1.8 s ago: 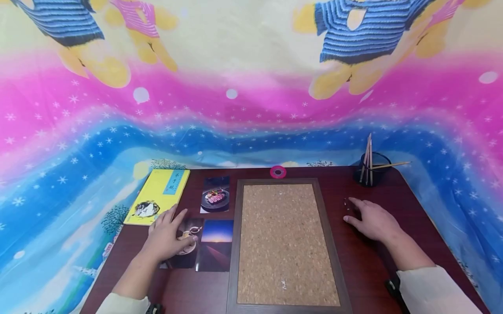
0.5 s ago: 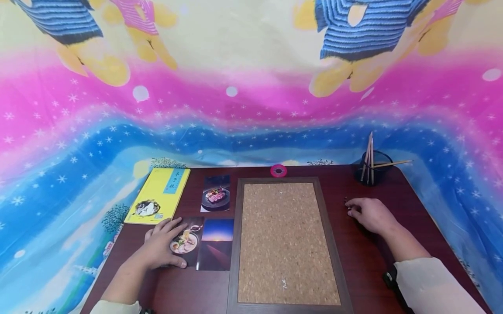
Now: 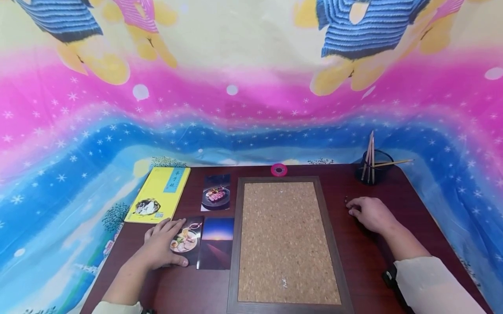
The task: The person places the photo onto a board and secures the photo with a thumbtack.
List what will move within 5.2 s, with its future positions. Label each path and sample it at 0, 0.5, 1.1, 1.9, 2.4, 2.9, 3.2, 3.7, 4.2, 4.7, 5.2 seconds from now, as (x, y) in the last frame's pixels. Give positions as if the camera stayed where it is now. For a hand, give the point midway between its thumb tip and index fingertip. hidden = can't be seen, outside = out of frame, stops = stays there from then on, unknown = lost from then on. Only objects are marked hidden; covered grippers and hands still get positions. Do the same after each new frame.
ramen bowl photo: (182, 242) (181, 239) (181, 235) (191, 224) (205, 218) (221, 215) (230, 210) (243, 206) (252, 205) (260, 203) (263, 204)
small metal thumbtack: (347, 208) (348, 208) (348, 207) (340, 204) (336, 203) (327, 204) (321, 203) (315, 201) (305, 199) (296, 195) (288, 191)
left hand: (189, 241) (189, 239) (187, 232) (199, 222) (213, 216) (229, 212) (237, 209) (250, 206) (259, 205) (267, 202) (270, 204)
right hand: (352, 210) (353, 210) (352, 209) (345, 206) (342, 205) (332, 204) (326, 203) (318, 201) (308, 199) (299, 195) (290, 192)

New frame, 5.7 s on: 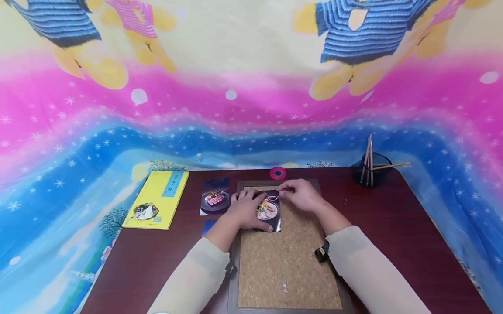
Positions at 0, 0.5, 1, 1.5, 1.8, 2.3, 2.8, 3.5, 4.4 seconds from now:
small metal thumbtack: (280, 191) (270, 191) (266, 191) stops
right hand: (281, 192) (272, 192) (268, 191) stops

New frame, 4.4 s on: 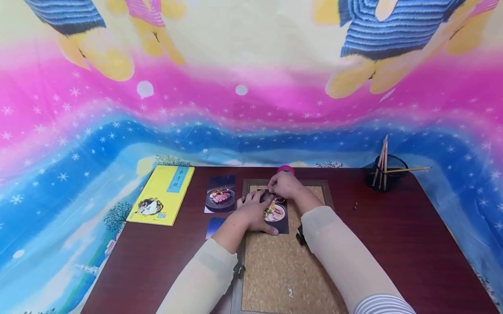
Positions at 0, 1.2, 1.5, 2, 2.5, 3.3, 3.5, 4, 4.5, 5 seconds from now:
sunset road photo: (213, 227) (213, 227) (213, 227) (213, 227) (213, 227) (213, 227) (213, 227) (213, 227) (213, 227) (220, 246)
right hand: (273, 191) (292, 188) (304, 189) (315, 195) (325, 198) (347, 206) (351, 207) (358, 208) stops

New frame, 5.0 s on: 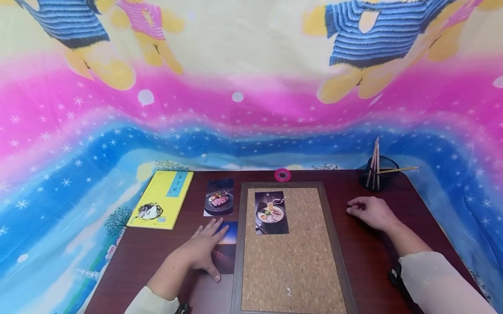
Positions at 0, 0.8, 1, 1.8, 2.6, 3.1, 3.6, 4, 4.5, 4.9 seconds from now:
sunset road photo: (219, 247) (218, 244) (217, 239) (222, 229) (246, 220) (259, 216) (270, 215) (278, 215) (289, 212) (296, 210)
small metal thumbtack: (349, 208) (349, 208) (349, 208) (347, 206) (342, 205) (338, 204) (334, 206) (331, 206) (323, 205) (321, 204)
left hand: (228, 253) (223, 246) (222, 241) (231, 224) (253, 219) (267, 216) (277, 215) (285, 214) (297, 212) (302, 211)
right hand: (351, 208) (353, 210) (354, 210) (352, 208) (346, 206) (343, 206) (338, 207) (334, 207) (328, 207) (324, 205)

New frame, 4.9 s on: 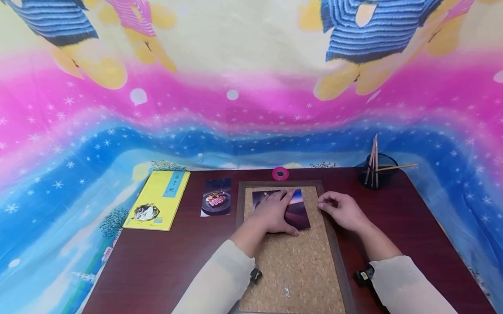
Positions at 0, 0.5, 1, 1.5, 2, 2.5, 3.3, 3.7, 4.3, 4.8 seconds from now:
small metal thumbtack: (319, 203) (314, 200) (312, 197) (312, 194) (309, 192) (302, 190) (297, 189) stops
left hand: (300, 210) (306, 209) (310, 210) unknown
right hand: (322, 204) (317, 201) (315, 197) (316, 195) (311, 193) (305, 191) (301, 190) stops

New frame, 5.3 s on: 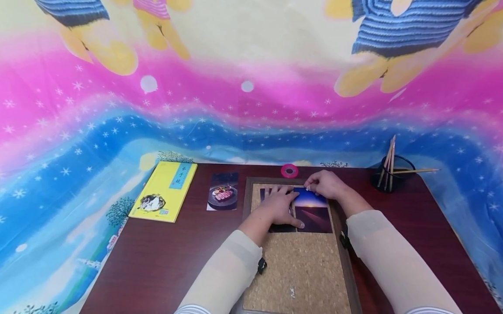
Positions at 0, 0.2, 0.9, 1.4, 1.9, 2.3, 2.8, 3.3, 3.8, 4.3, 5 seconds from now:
right hand: (310, 187) (310, 187) (310, 188) (309, 189) (309, 189) (310, 188) (318, 192) (324, 195) (334, 197) (347, 200) (363, 203)

